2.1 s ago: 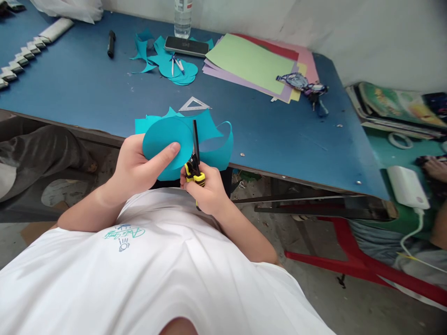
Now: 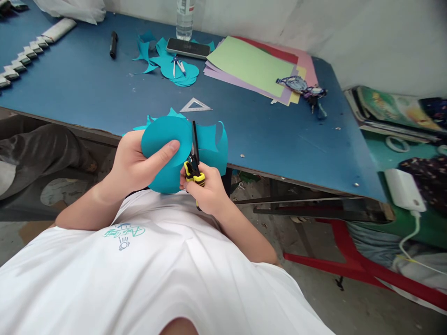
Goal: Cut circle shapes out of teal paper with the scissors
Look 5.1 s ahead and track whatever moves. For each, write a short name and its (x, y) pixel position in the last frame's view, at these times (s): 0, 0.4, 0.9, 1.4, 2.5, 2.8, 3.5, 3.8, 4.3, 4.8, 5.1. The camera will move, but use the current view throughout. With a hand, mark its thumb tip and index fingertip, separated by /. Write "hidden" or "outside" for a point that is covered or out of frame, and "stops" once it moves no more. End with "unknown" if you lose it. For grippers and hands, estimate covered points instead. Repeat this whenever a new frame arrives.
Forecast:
teal paper sheet with cutouts: (203, 149) (204, 151) (205, 150) (203, 149) (178, 176) (176, 175) (175, 175) (175, 175) (173, 180) stops
left hand: (186, 147)/(154, 164) (190, 158)/(153, 169) (188, 151)/(150, 168) (188, 154)/(150, 169) (181, 145)/(148, 167) (179, 143)/(147, 166) (180, 137)/(156, 162) (182, 143)/(150, 162) (183, 148)/(152, 166) (180, 147)/(148, 166) (175, 146)/(145, 165)

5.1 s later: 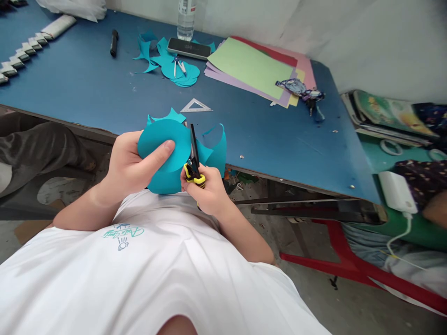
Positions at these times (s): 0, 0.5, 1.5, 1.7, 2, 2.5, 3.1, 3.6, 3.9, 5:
teal paper circle: (165, 145) (161, 144) (147, 140) (154, 148) (158, 148) (162, 153) (162, 146) stops
teal paper sheet with cutouts: (173, 179) (170, 177) (159, 186) (159, 191) (161, 188) (161, 192) (158, 188) (155, 190) (156, 189) (161, 189)
left hand: (177, 147)/(145, 165) (170, 145)/(145, 165) (168, 145)/(123, 165) (171, 156)/(128, 172) (170, 152)/(135, 172) (177, 155)/(141, 171) (177, 148)/(133, 163) (172, 147)/(135, 164) (171, 147)/(138, 165) (163, 141)/(135, 163)
right hand: (184, 185)/(184, 183) (182, 184)/(182, 186) (175, 186)/(177, 182) (176, 190)/(174, 179) (176, 188)/(176, 178) (177, 186)/(180, 179) (179, 184)/(182, 179) (175, 184)/(177, 179) (175, 183)/(177, 179) (179, 184)/(180, 182)

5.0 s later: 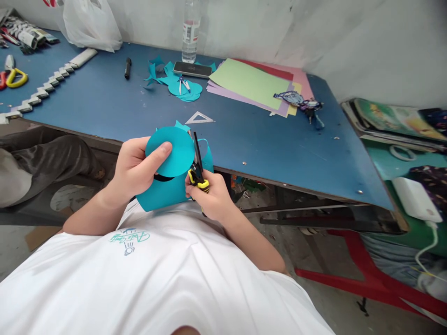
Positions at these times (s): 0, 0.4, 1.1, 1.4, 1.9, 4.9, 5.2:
teal paper sheet with cutouts: (171, 190) (170, 189) (175, 186) (175, 186) (176, 184) (176, 162) (176, 164)

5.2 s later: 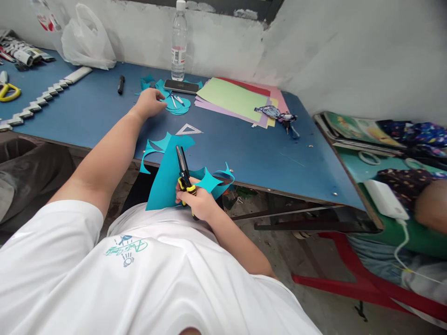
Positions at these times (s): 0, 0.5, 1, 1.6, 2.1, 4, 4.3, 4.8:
yellow and black scissors: (184, 176) (187, 175) (200, 175) (192, 158) (184, 120) (220, 93) (210, 98) (209, 100)
teal paper sheet with cutouts: (168, 173) (170, 173) (164, 166) (156, 137) (173, 116) (181, 99) (185, 54) (191, 27)
left hand: (172, 95)/(166, 92) (169, 169)/(161, 139) (157, 169)/(152, 174) (156, 117)/(163, 111) (185, 101)/(177, 93) (172, 83)/(168, 85) (173, 81)/(164, 75) (178, 73)/(170, 62)
right hand: (176, 194)/(179, 190) (179, 192)/(181, 189) (184, 191)/(183, 184) (186, 178)/(184, 155) (182, 141)/(176, 124) (207, 106)/(210, 92) (197, 112)/(199, 101) (197, 115)/(203, 107)

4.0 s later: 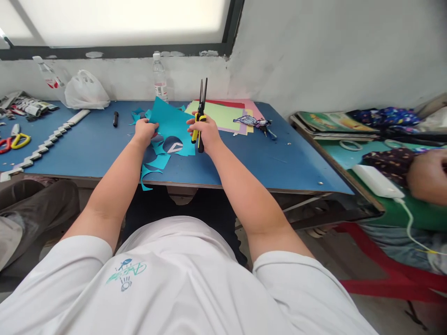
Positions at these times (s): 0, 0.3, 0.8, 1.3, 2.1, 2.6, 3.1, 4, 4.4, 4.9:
yellow and black scissors: (200, 115) (192, 121) (192, 122) (196, 119) (199, 117) (202, 117) stops
teal paper sheet with cutouts: (170, 124) (167, 91) (168, 74) (183, 87) (181, 83) (184, 86) (185, 86) (184, 90) (182, 89) (181, 89)
left hand: (160, 113)/(157, 114) (160, 111)/(153, 108) (163, 106)/(156, 99) (172, 119)/(167, 108) (176, 115)/(173, 106) (181, 122)/(172, 131) (184, 128)/(177, 131) (186, 130)/(180, 130) (185, 129)/(178, 131) (183, 127)/(180, 128)
right hand: (191, 127)/(192, 116) (183, 133)/(184, 124) (184, 136)/(188, 128) (185, 132)/(189, 123) (189, 130)/(191, 127) (190, 128)/(193, 125) (189, 128)/(196, 126) stops

